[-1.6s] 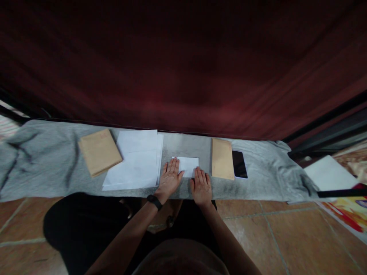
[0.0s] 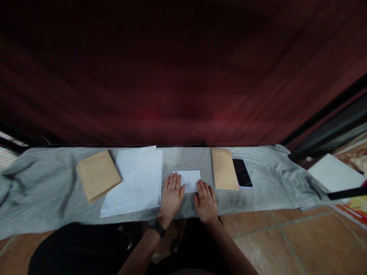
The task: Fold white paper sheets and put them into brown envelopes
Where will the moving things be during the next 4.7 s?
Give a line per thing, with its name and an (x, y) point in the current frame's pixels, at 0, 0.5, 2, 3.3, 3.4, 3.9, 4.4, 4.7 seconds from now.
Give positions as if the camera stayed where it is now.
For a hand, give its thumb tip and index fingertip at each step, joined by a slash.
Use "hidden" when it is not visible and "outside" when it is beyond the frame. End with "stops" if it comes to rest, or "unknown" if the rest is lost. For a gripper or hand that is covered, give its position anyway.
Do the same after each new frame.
left hand: (185, 188)/(181, 176) (200, 188)/(199, 177) (184, 184)/(179, 173) (184, 184)/(179, 172) (184, 184)/(179, 173) (194, 194)/(196, 184) (188, 186)/(187, 174) (184, 185)/(180, 174)
right hand: (197, 195)/(197, 182) (197, 195)/(197, 183) (193, 185)/(192, 175) (195, 186)/(196, 175) (196, 186)/(196, 175) (199, 186)/(196, 176) stops

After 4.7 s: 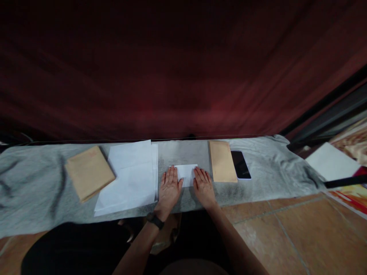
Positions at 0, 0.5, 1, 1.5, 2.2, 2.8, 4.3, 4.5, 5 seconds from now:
left hand: (181, 180)/(177, 168) (186, 193)/(184, 178) (184, 195)/(181, 181) (184, 195)/(181, 182) (183, 188)/(185, 180) (177, 188)/(173, 189) (180, 194)/(178, 182) (188, 201)/(182, 185) (187, 202)/(177, 185)

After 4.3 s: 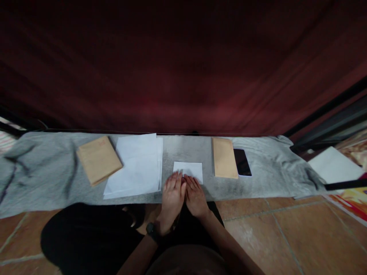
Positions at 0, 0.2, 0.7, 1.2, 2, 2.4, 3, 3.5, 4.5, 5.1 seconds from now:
left hand: (183, 185)/(181, 174) (190, 192)/(185, 177) (188, 193)/(180, 177) (186, 191)/(176, 177) (186, 185)/(188, 172) (184, 183)/(184, 170) (180, 181)/(175, 169) (181, 181)/(174, 168) (188, 179)/(189, 167) (182, 176)/(178, 164)
right hand: (185, 191)/(181, 179) (185, 193)/(181, 179) (189, 189)/(187, 177) (196, 189)/(198, 177) (188, 183)/(187, 171) (189, 181)/(189, 171) (198, 182)/(200, 170) (198, 183)/(200, 171) (191, 176)/(190, 167) (197, 176)/(200, 165)

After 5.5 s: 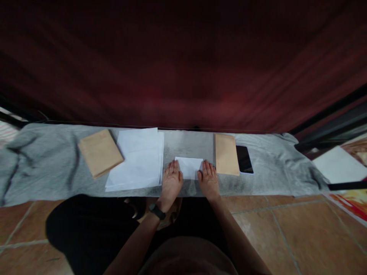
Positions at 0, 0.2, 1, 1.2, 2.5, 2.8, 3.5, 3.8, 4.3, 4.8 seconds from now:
brown envelope: (102, 152) (102, 152) (102, 152) (99, 151) (88, 151) (113, 159) (167, 170) (165, 195) (170, 192) (175, 191)
left hand: (180, 172)/(178, 161) (177, 170)/(175, 159) (129, 165)/(122, 156) (108, 172)/(107, 166) (93, 169)/(96, 169) (121, 177)/(123, 179) (181, 206)/(184, 189) (167, 215)/(175, 182) (168, 208)/(179, 180) (166, 203)/(174, 179)
right hand: (199, 173)/(203, 163) (199, 173)/(203, 163) (199, 174)/(203, 163) (199, 174)/(203, 163) (199, 174)/(202, 164) (198, 174)/(201, 163) (183, 185)/(177, 183) (184, 206)/(178, 198) (188, 193)/(185, 191) (194, 187)/(195, 187)

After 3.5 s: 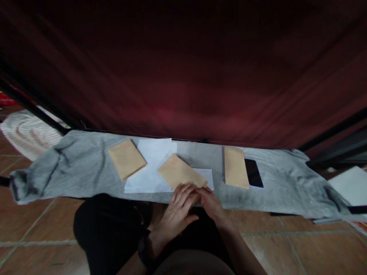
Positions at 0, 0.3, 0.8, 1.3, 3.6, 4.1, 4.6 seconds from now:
brown envelope: (181, 176) (179, 199) (184, 196) (188, 196) (185, 232) (192, 225) (185, 210)
left hand: (193, 212)/(197, 195) (180, 220)/(189, 187) (181, 213)/(192, 185) (179, 208)/(188, 184) (163, 243)/(183, 207) (174, 232)/(194, 209) (174, 215)/(190, 195)
right hand: (196, 191)/(190, 189) (198, 210)/(191, 203) (201, 199)/(198, 197) (207, 194)/(207, 195) unknown

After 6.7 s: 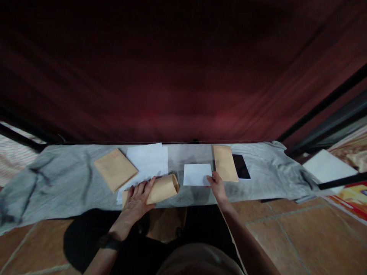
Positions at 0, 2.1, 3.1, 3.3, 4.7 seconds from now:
brown envelope: (153, 191) (179, 188) (180, 188) (180, 189) (186, 179)
left hand: (149, 202)/(153, 179) (179, 201)/(182, 176) (189, 200)/(194, 187) (187, 199)/(196, 187) (179, 193)/(193, 181)
right hand: (206, 176)/(206, 176) (200, 185)/(197, 190) (200, 185)/(199, 182) (200, 184)/(198, 185) (204, 187)/(202, 184)

